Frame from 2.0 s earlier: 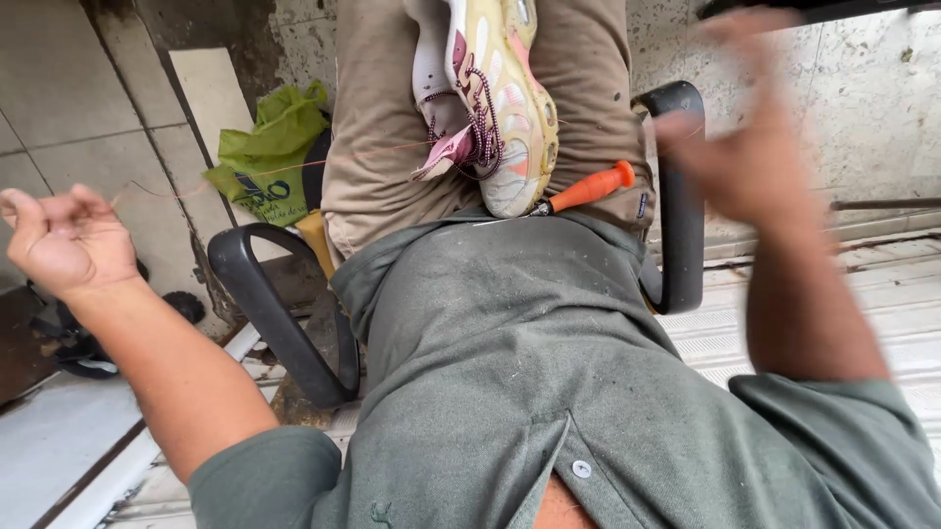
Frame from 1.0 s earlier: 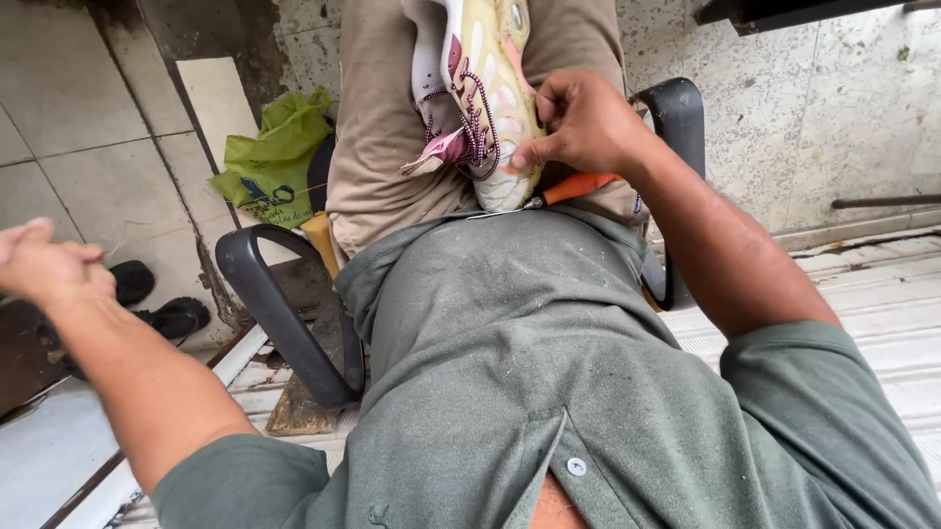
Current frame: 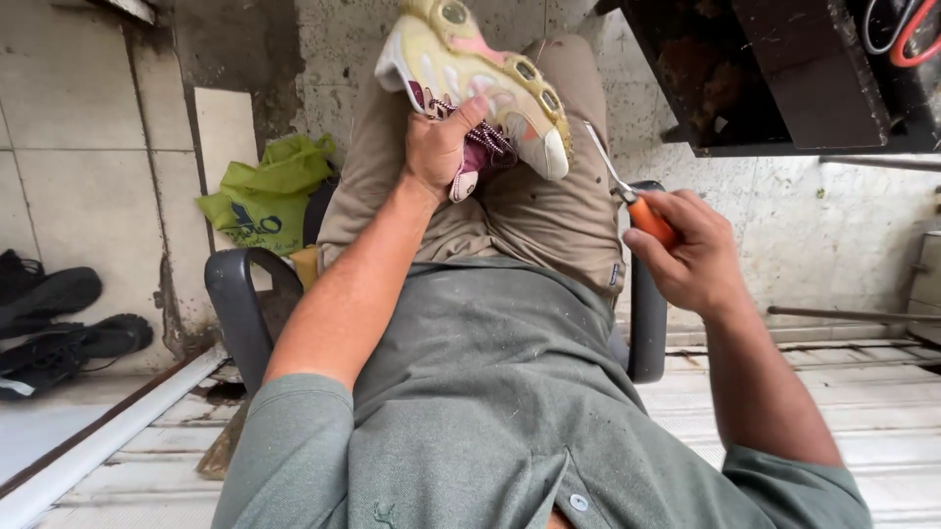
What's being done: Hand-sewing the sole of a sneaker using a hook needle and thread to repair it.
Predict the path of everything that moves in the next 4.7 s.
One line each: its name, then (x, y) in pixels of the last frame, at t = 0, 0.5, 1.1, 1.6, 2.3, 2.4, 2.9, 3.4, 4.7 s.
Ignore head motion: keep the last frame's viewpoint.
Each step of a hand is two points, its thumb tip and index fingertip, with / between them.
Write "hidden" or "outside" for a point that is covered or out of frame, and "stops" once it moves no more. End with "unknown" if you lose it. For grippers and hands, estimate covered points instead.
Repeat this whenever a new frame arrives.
orange-handled hook needle: (634, 203) (597, 186) (604, 187) (615, 167) (605, 180) (605, 179) (603, 170) (593, 161) (593, 142)
left hand: (484, 100)/(475, 64) (486, 111)/(481, 86) (499, 120)/(491, 93) (506, 118)/(509, 95) (506, 122)/(500, 95) (507, 122)/(502, 96) (506, 122)/(510, 102) (503, 119)/(506, 92) (501, 115)/(505, 88)
right hand: (629, 232)/(636, 204) (604, 207)/(604, 180) (618, 203)/(612, 175) (623, 194)/(613, 158) (608, 206)/(603, 176) (607, 208)/(604, 175) (608, 200)/(601, 165) (599, 186)/(596, 155) (597, 161)/(592, 141)

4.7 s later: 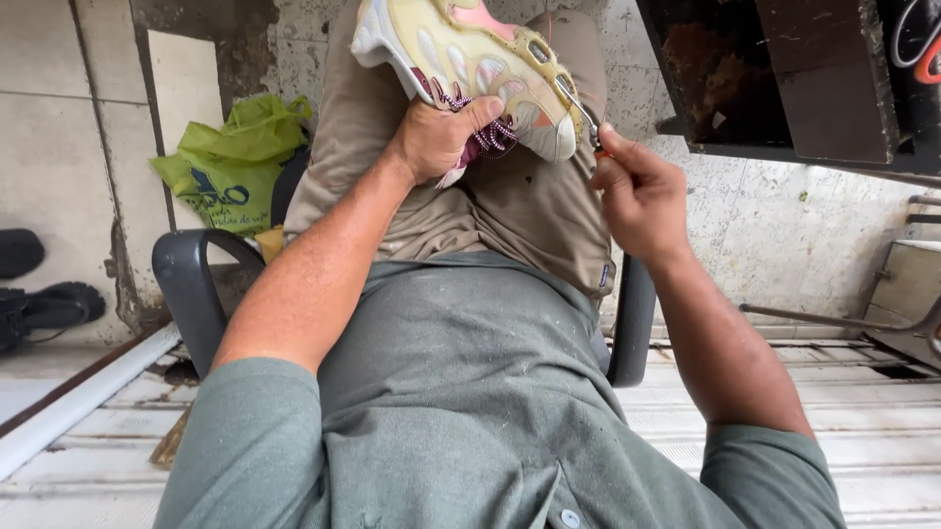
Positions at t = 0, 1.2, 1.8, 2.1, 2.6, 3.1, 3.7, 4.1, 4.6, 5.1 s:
yellow and pink sneaker: (473, 62) (481, 92) (491, 99) (491, 98) (487, 94) (483, 98) (479, 107) (486, 118) (483, 123) (480, 124)
orange-handled hook needle: (598, 143) (593, 171) (587, 176) (587, 177) (588, 179) (589, 173) (589, 188) (612, 213) (632, 223) (644, 189)
left hand: (499, 104)/(506, 72) (524, 162)/(521, 62) (525, 162)/(521, 75) (522, 154)/(519, 66) (526, 92)/(534, 96) (555, 91)/(549, 98) (546, 92)/(539, 102) (555, 103)/(524, 104) (568, 88)/(512, 107) (562, 84)/(519, 97)
right hand: (601, 163)/(597, 140) (560, 152)/(597, 180) (556, 153)/(600, 193) (570, 166)/(589, 183) (563, 169)/(592, 190) (579, 171)/(592, 179) (569, 180)/(595, 190) (596, 212)/(616, 224) (618, 231)/(641, 231) (648, 205)/(624, 185)

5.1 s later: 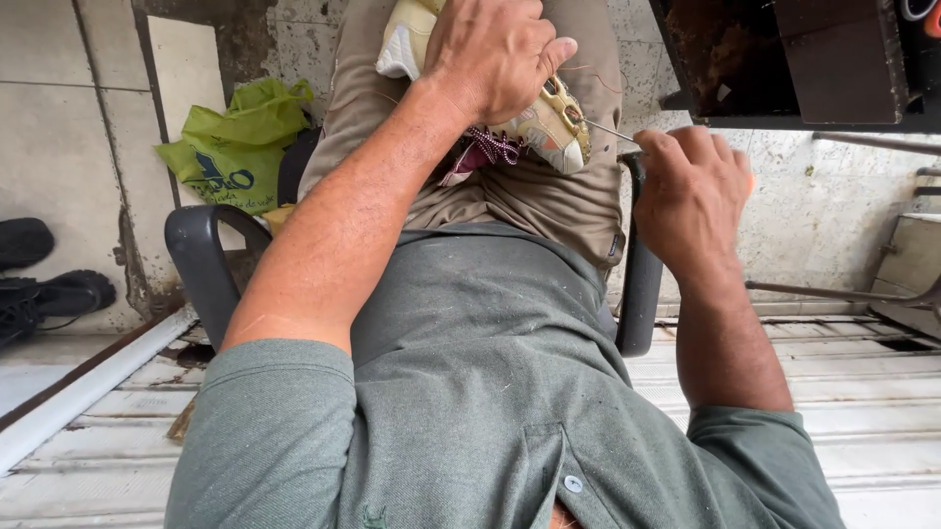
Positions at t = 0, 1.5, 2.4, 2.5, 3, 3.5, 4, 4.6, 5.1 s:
orange-handled hook needle: (659, 148) (643, 77) (643, 68) (640, 62) (668, 92) (624, 115) (646, 158) (618, 100) (644, 217)
thin orange thread: (585, 69) (586, 68) (590, 69) (590, 69) (592, 70) hidden hidden (593, 105) (600, 147)
left hand: (575, 44)/(532, 59) (576, 31)/(531, 51) (565, 18)/(540, 37) (565, 16)/(546, 27) (561, 15)/outside (552, 13)/outside (551, 16)/outside (545, 7)/(547, 14) (536, 1)/outside
right hand: (663, 166)/(639, 146) (678, 74)/(645, 79) (673, 61)/(657, 70) (675, 59)/(657, 70) (640, 88)/(639, 99) (609, 111)/(604, 120) (622, 166)/(639, 172) (612, 105)/(595, 98) (620, 230)/(631, 224)

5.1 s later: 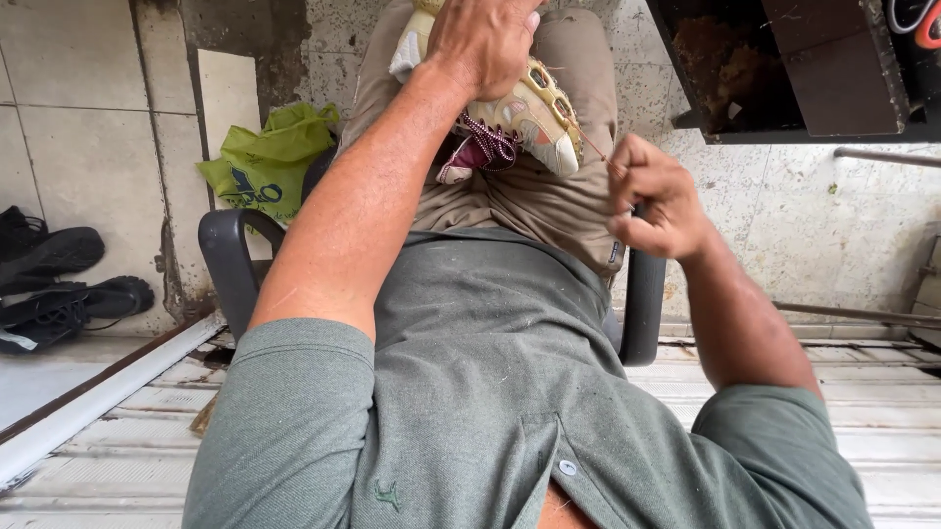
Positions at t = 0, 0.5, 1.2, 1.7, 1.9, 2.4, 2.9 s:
yellow and pink sneaker: (497, 94) (500, 96) (473, 92) (484, 93) (491, 80) (500, 79) (521, 64)
orange-handled hook needle: (635, 210) (775, 345) (766, 303) (696, 247) (829, 311) (887, 379) outside
thin orange thread: (593, 145) (665, 209) (626, 176) (664, 181) (702, 193) (694, 206) hidden
left hand: (532, 16)/(536, 11) (530, 10)/(521, 36) (512, 32)/(500, 43) (494, 60)/(493, 59) (513, 165)/(530, 32) (526, 132)/outside (537, 116)/outside
right hand: (611, 221)/(624, 218) (742, 360)/(763, 356) (761, 338)/(807, 343) (657, 252)/(711, 269) (774, 333)/(826, 337) (814, 422)/(841, 411) outside/(931, 282)

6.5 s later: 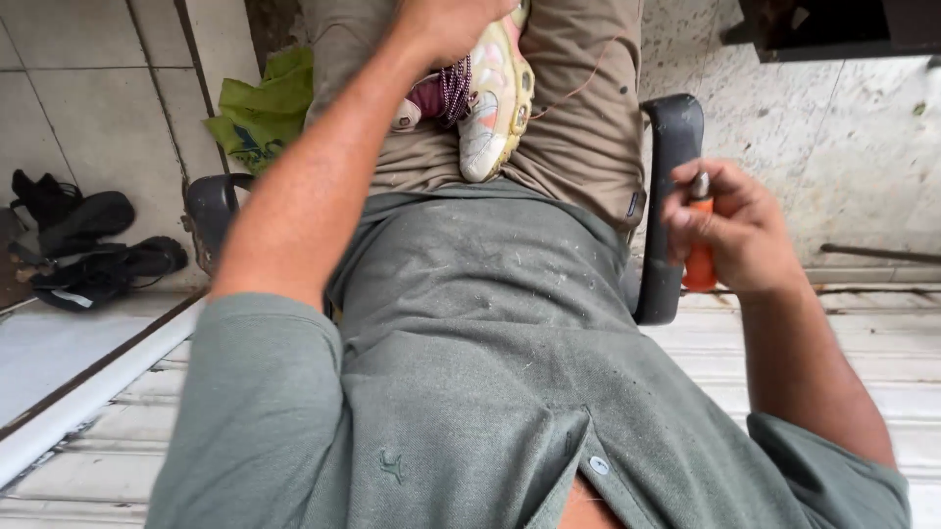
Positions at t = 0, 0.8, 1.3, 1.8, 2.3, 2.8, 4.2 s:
yellow and pink sneaker: (488, 81) (489, 49) (494, 64) (496, 68) (495, 65) (492, 59) (487, 58)
orange-handled hook needle: (700, 213) (692, 78) (612, 194) (613, 176) (611, 146) (601, 135) (594, 143)
left hand: (484, 0)/(510, 1) (499, 106)/(502, 63) (497, 120)/(506, 81) (497, 122)/(506, 89) (497, 127)/(511, 98) (504, 118)/(503, 96) (499, 123)/(501, 94)
right hand: (676, 216)/(682, 174) (658, 73)/(701, 24) (617, 232)/(609, 186) (624, 203)/(606, 165) (621, 168)/(607, 140) (620, 155)/(593, 139) (602, 166)/(589, 138)

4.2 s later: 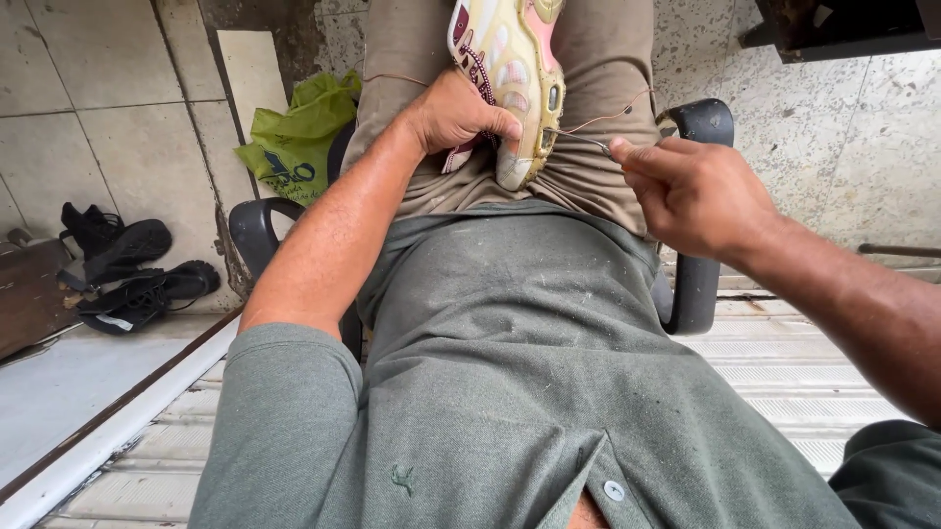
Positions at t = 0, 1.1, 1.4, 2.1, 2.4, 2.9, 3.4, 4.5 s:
yellow and pink sneaker: (509, 73) (504, 70) (505, 71) (511, 59) (510, 59) (521, 45) (520, 52) (558, 47)
orange-handled hook needle: (620, 150) (615, 151) (615, 152) (619, 157) (618, 151) (618, 141) (627, 149) (731, 46)
left hand: (523, 135)/(523, 107) (520, 137)/(526, 99) (519, 138)/(524, 101) (529, 137)/(533, 96) (530, 134)/(532, 93) (541, 122)/(523, 68) (563, 119)/(548, 68) (498, 35)/(466, 66)
right hand: (630, 172)/(615, 146) (620, 175)/(604, 146) (619, 173)/(602, 147) (623, 169)/(606, 150) (617, 168)/(603, 159) (573, 134)/(583, 125) (566, 122)/(600, 130) (638, 53)/(661, 50)

